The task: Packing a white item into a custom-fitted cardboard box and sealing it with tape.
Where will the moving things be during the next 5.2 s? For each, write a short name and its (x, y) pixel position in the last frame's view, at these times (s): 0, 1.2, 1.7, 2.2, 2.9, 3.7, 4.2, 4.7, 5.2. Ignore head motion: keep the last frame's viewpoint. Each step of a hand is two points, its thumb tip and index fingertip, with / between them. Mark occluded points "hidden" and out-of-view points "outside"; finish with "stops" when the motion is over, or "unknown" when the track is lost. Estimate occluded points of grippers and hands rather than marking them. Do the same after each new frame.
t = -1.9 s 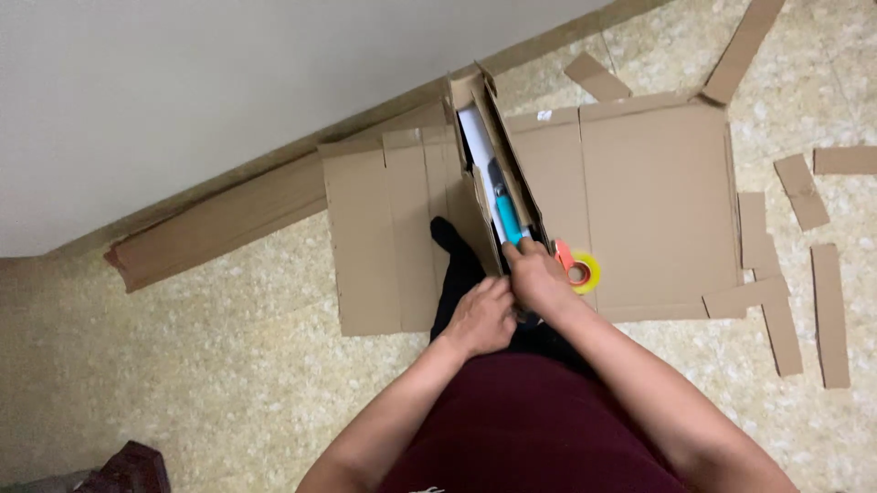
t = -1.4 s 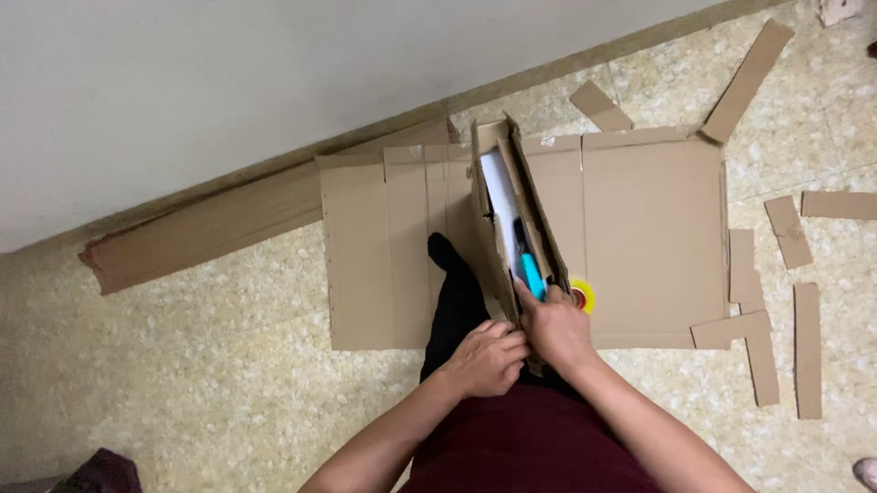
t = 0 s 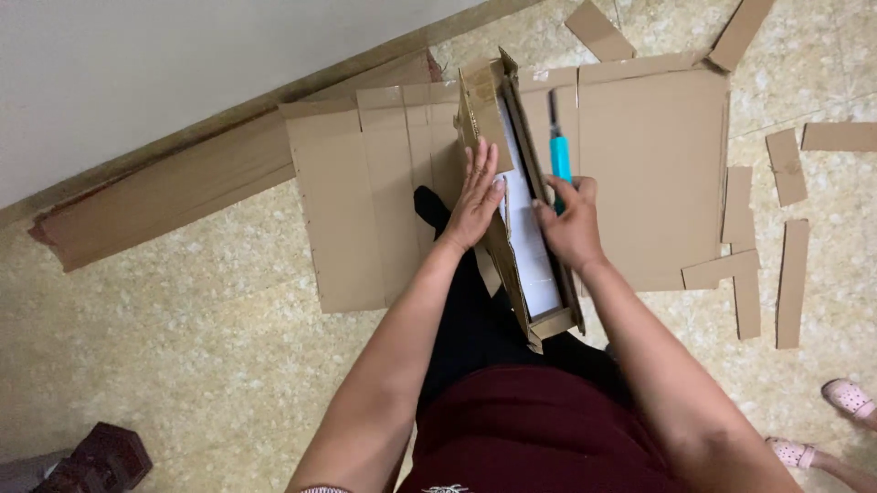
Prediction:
narrow cardboard box: (518, 205) (501, 194) (513, 190) (512, 195) (513, 186) (506, 195) (509, 202) (509, 207) (505, 199)
teal utility knife: (559, 157) (602, 228) (591, 256) (594, 258) (598, 219) (559, 222) (557, 221) (558, 216) (555, 211)
left hand: (502, 185)/(495, 148) (522, 317)/(499, 273) (520, 324)/(504, 278) (532, 308)/(533, 275) (537, 314)/(540, 278) (477, 238)/(471, 215) (478, 148)/(466, 120) (484, 148)/(469, 118) (496, 160)/(489, 129)
right hand: (535, 206)/(540, 182) (557, 272)/(577, 244) (537, 296)/(573, 257) (551, 298)/(572, 262) (580, 243)/(573, 223) (526, 257)/(549, 228) (541, 258)/(553, 234) (539, 272)/(548, 231) (535, 253)/(549, 224)

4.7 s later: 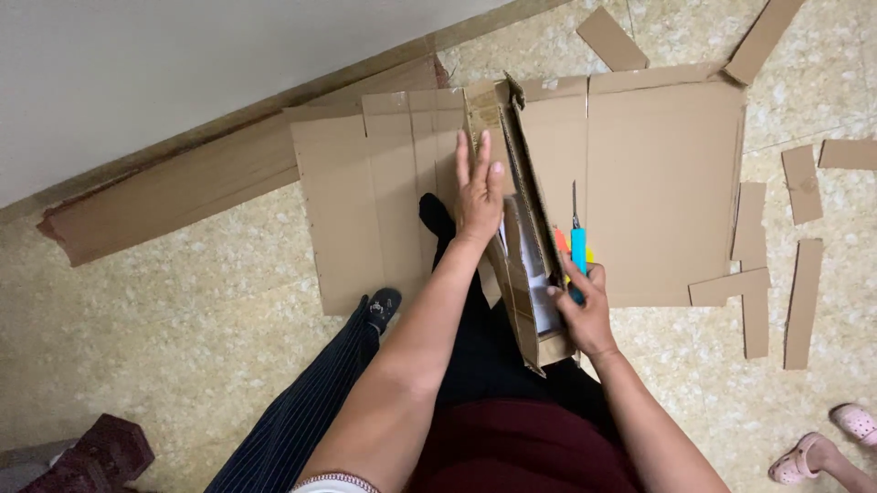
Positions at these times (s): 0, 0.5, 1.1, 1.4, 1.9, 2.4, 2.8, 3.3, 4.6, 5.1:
narrow cardboard box: (521, 226) (517, 216) (517, 207) (523, 205) (531, 226) (522, 216) (519, 212) (520, 234) (529, 241) (517, 245)
teal utility knife: (578, 246) (576, 241) (578, 231) (581, 235) (589, 236) (586, 239) (580, 251) (573, 261) (588, 262) (568, 268)
left hand: (496, 164)/(482, 131) (509, 176)/(502, 143) (535, 222)/(504, 176) (542, 278)/(540, 244) (532, 392)/(543, 310) (559, 358)/(552, 314) (550, 358)/(540, 313) (486, 192)/(473, 158) (526, 194)/(502, 155) (504, 190)/(500, 156)
right hand: (550, 294)/(560, 251) (546, 274)/(561, 243) (553, 281)/(568, 240) (547, 278)/(567, 237) (572, 276)/(571, 247) (579, 270)/(572, 248) (535, 286)/(566, 258) (530, 297)/(558, 264) (536, 310)/(572, 266) (521, 311)/(555, 269)

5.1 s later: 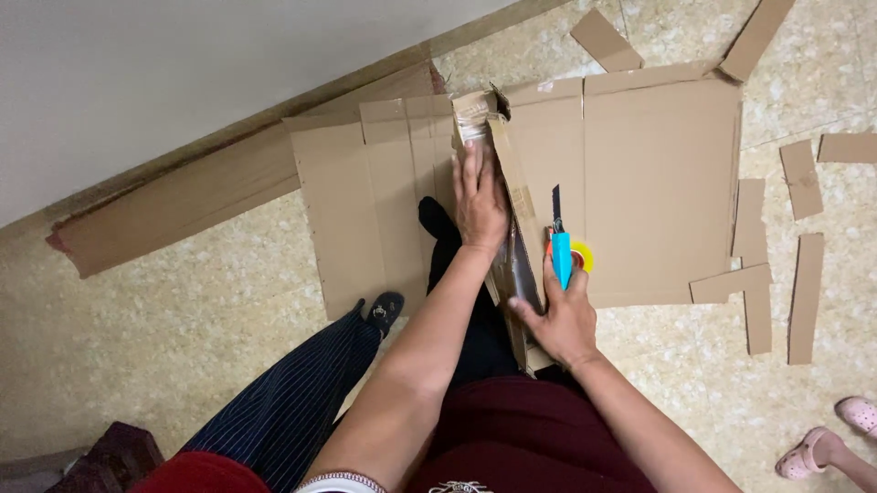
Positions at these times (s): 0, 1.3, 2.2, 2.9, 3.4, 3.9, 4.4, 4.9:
narrow cardboard box: (510, 233) (507, 221) (492, 197) (481, 198) (481, 178) (483, 176) (477, 180) (473, 183)
teal utility knife: (560, 252) (544, 254) (542, 231) (556, 255) (573, 278) (575, 276) (567, 274) (562, 275)
left hand: (495, 180)/(488, 147) (480, 207)/(473, 177) (487, 98)/(486, 73) (513, 154)/(519, 120) (494, 289)/(541, 247) (496, 295)/(549, 251) (507, 322)/(549, 276) (506, 326)/(548, 281)
right hand: (518, 297)/(549, 254) (521, 290)/(532, 259) (509, 278)/(522, 241) (509, 308)/(536, 257) (516, 336)/(551, 280) (512, 309)/(557, 276) (513, 302)/(545, 282) (516, 328)/(543, 282)

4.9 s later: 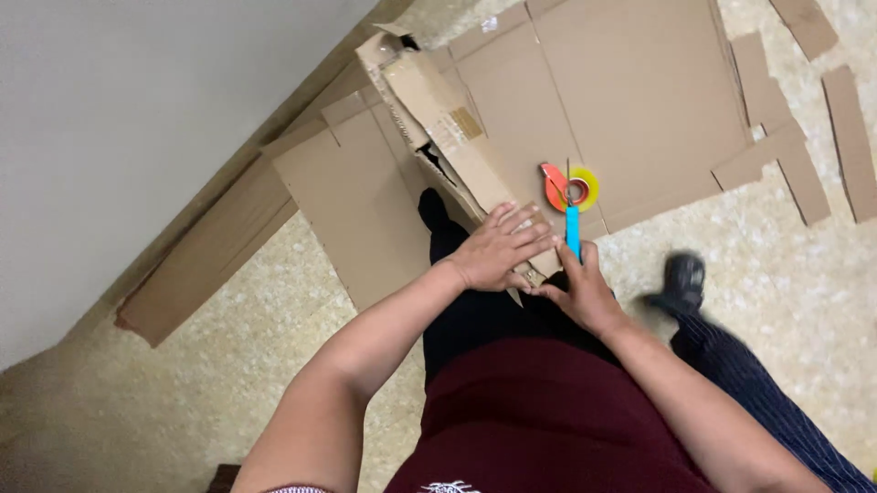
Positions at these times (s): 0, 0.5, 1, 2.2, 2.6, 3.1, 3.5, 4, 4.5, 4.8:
narrow cardboard box: (455, 157) (468, 168) (475, 164) (466, 167) (450, 146) (476, 140) (483, 179) (434, 189) (458, 154) (456, 180)
teal utility knife: (571, 225) (580, 243) (593, 236) (529, 180) (508, 168) (538, 162) (567, 197) (559, 161) outside (528, 45)
left hand: (526, 291)/(557, 236) (518, 293)/(554, 236) (530, 287)/(566, 232) (466, 153)/(425, 131) (448, 141)/(405, 120) (473, 119)/(510, 88) (477, 164)/(493, 150) (419, 204)/(428, 169) (453, 221)/(423, 214) (467, 227)/(427, 219)
right hand: (538, 290)/(554, 237) (535, 300)/(563, 251) (536, 295)/(578, 242) (492, 248)/(519, 189) (478, 249)/(507, 177) (507, 238)/(537, 174) (518, 274)/(553, 207) (556, 243)/(554, 181) (518, 74)/(497, 30) (490, 76)/(497, 64)

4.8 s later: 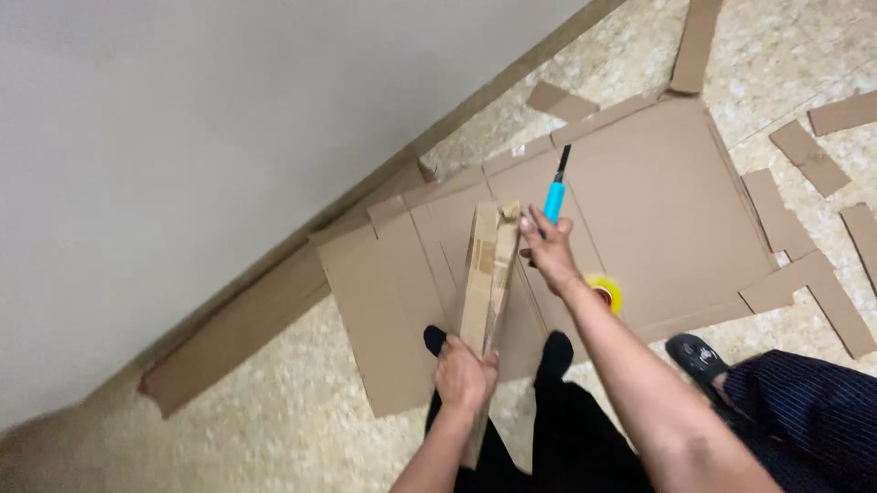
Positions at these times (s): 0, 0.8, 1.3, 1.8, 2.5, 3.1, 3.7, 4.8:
narrow cardboard box: (486, 308) (479, 319) (480, 337) (476, 360) (464, 349) (493, 342) (505, 300) (508, 298)
teal utility knife: (555, 199) (552, 229) (543, 225) (528, 230) (496, 362) (534, 372) (534, 426) (538, 411)
left hand: (494, 355)/(457, 342) (479, 237)/(502, 228) (492, 244)/(503, 221) (509, 253)/(519, 236) (518, 249)/(519, 224) (558, 253)/(569, 233) (530, 344)/(527, 333) (483, 427)/(503, 407)
right hand: (520, 223)/(528, 210) (504, 262)/(515, 242) (530, 250)/(517, 234) (501, 272)/(508, 233) (437, 388)/(487, 357) (486, 391)/(513, 375) (469, 470)/(520, 411) (491, 453)/(525, 406)

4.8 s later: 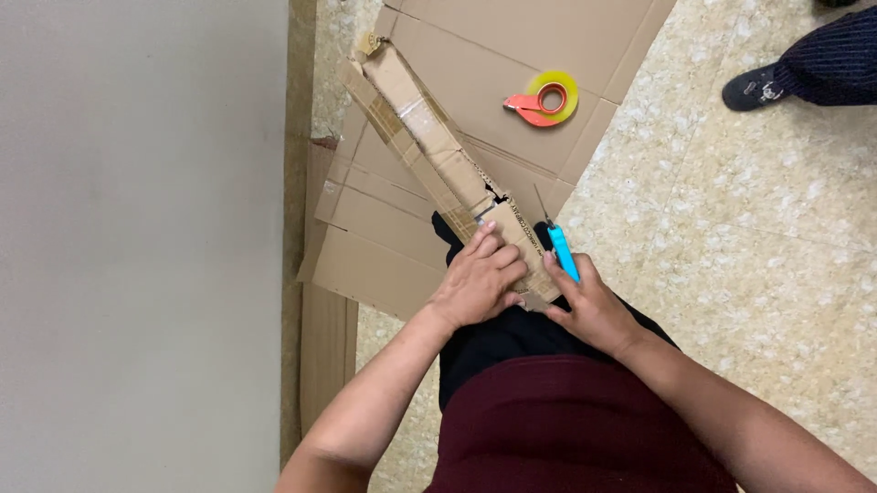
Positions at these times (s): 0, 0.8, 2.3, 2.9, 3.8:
narrow cardboard box: (452, 175) (441, 174) (450, 258) (404, 194) (403, 171)
teal utility knife: (560, 246) (552, 231) (680, 22) (447, 80) (431, 115)
left hand: (518, 303)/(521, 274) (533, 293)/(541, 248) (508, 312)/(496, 310) (396, 184)/(377, 154) (388, 154)/(388, 132)
right hand: (546, 313)/(544, 254) (546, 280)/(543, 259) (646, 116)/(642, 58) (451, 123)/(445, 105) (430, 175)/(425, 160)

